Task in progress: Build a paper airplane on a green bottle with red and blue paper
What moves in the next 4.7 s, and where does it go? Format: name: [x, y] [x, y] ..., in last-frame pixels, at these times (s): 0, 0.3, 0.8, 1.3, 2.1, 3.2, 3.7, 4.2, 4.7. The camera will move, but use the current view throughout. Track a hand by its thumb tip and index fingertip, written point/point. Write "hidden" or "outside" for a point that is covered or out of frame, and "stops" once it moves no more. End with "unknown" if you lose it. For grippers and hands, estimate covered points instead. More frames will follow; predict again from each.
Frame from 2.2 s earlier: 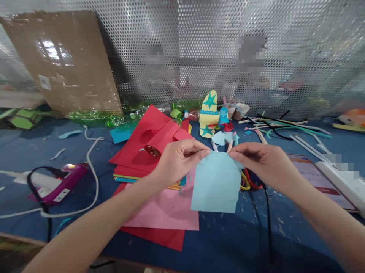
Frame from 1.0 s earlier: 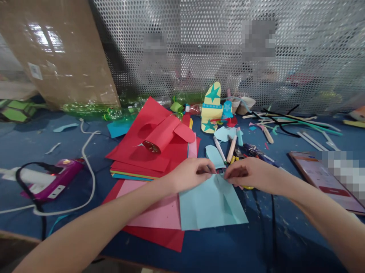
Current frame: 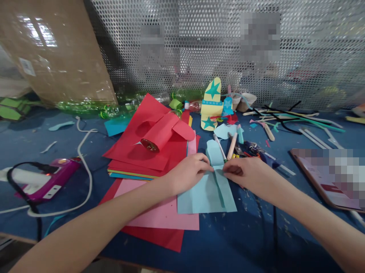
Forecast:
light blue paper sheet: [206, 192] [205, 193] [205, 196] [208, 201] [203, 193] [217, 179] [223, 186] [231, 194] [226, 194]
left hand: [202, 169]/[216, 174] [201, 169]/[215, 175] [207, 168]/[219, 175] [208, 177]/[218, 176] [200, 170]/[211, 172] [207, 153]/[207, 152] [204, 153]/[212, 149] [204, 152]/[209, 148] [204, 151]/[207, 154]
right hand: [225, 173]/[223, 176] [231, 171]/[233, 178] [222, 174]/[230, 179] [230, 177]/[233, 176] [227, 171]/[224, 174] [223, 159]/[220, 156] [227, 159]/[222, 150] [230, 157]/[223, 149] [229, 160]/[221, 153]

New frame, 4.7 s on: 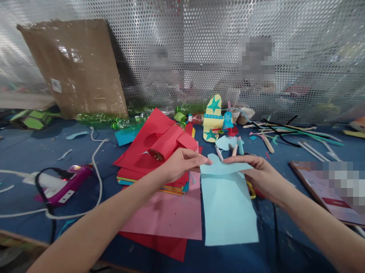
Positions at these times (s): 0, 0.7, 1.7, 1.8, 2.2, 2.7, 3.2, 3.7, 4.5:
light blue paper sheet: [228, 202] [227, 202] [219, 184] [218, 177] [207, 175] [197, 163] [196, 162] [197, 162] [191, 157]
scissors with red and yellow handles: [251, 187] [251, 187] [251, 187] [251, 187] [251, 187] [243, 173] [243, 170] [245, 156] [257, 176]
left hand: [207, 161]/[210, 163] [220, 179]/[227, 165] [206, 150]/[208, 145] [200, 143]/[201, 143] [208, 153]/[207, 157] [195, 144]/[195, 147] [195, 143]/[195, 147] [195, 142]/[196, 147] [189, 137]/[192, 141]
right hand: [230, 169]/[223, 163] [225, 176]/[223, 183] [237, 160]/[233, 163] [239, 157]/[236, 158] [232, 161]/[233, 165] [243, 178]/[251, 179] [245, 174]/[255, 182] [252, 160]/[255, 170] [308, 170]/[255, 208]

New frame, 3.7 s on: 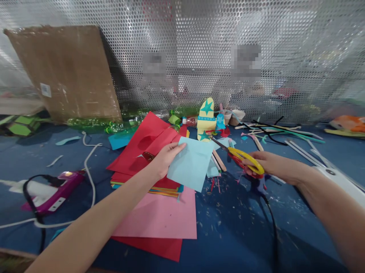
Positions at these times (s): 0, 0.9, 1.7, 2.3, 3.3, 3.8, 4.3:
light blue paper sheet: [191, 163] [185, 158] [186, 158] [189, 164] [178, 190] [182, 188] [181, 191]
scissors with red and yellow handles: [235, 155] [242, 173] [245, 184] [245, 181] [237, 201] hidden hidden
left hand: [189, 144]/[189, 149] [182, 139]/[185, 143] [180, 139]/[184, 142] [185, 143]/[184, 151] [184, 173]/[184, 172] [180, 175]/[186, 173] [177, 179]/[183, 178]
right hand: [242, 160]/[245, 169] [285, 166]/[244, 204] [289, 174]/[252, 219] [288, 170]/[251, 217] [278, 189]/[243, 239] unknown

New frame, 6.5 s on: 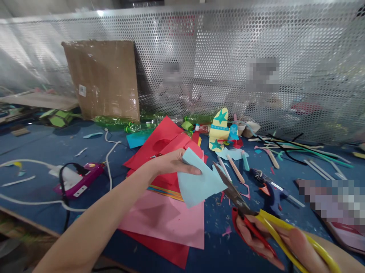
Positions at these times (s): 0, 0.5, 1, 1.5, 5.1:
light blue paper sheet: [200, 180] [201, 180] [201, 180] [201, 180] [202, 190]
scissors with red and yellow handles: [250, 208] [248, 210] [249, 210] [249, 210] [240, 211]
left hand: [200, 177]/[203, 172] [201, 178]/[203, 172] [200, 178]/[203, 171] [200, 177]/[202, 172] [207, 185]/[209, 183]

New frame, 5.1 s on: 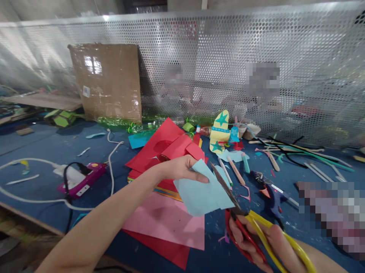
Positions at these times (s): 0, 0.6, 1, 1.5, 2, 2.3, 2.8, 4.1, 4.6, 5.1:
light blue paper sheet: [204, 191] [205, 191] [204, 190] [204, 186] [202, 193] [203, 193] [204, 192] [191, 201] [179, 199] [182, 201]
scissors with red and yellow handles: [241, 212] [241, 213] [241, 212] [242, 210] [240, 211] [241, 212] [241, 213] [249, 188] [243, 179] [236, 183]
left hand: [209, 186]/[210, 183] [209, 185]/[211, 183] [209, 185]/[211, 181] [213, 176]/[210, 179] [213, 184]/[211, 186] [212, 183]/[213, 186] [213, 184]/[213, 186] [209, 184]/[204, 188] [199, 176]/[199, 183] [197, 174]/[197, 176]
right hand: [260, 223]/[239, 240] [270, 218]/[242, 240] [269, 216]/[239, 237] [266, 218]/[243, 235] [261, 219]/[239, 241] [271, 217]/[242, 239] [267, 218]/[242, 240] [248, 193]/[245, 210] [239, 189]/[244, 188] [241, 192]/[251, 197]

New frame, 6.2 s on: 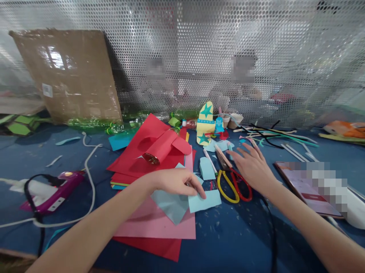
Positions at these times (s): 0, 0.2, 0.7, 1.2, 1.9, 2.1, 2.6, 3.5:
small light blue paper strip: [205, 201] [206, 206] [212, 200] [215, 211] [216, 216] [216, 216] [216, 216] [216, 212]
teal pen: [230, 147] [230, 147] [233, 136] [243, 178] [227, 196] [222, 188] [219, 192] [233, 181]
left hand: [193, 194]/[206, 202] [191, 199]/[205, 207] [205, 205]/[211, 207] [219, 238]/[215, 223] [212, 204]/[211, 201] [211, 206]/[213, 201] [211, 204]/[214, 213] [219, 250]/[217, 217]
right hand: [236, 158]/[228, 151] [242, 148]/[232, 144] [234, 138]/[231, 134] [244, 169]/[237, 180] [220, 203]/[222, 197] [219, 195]/[216, 195] [221, 192]/[215, 200] [230, 181]/[228, 181]

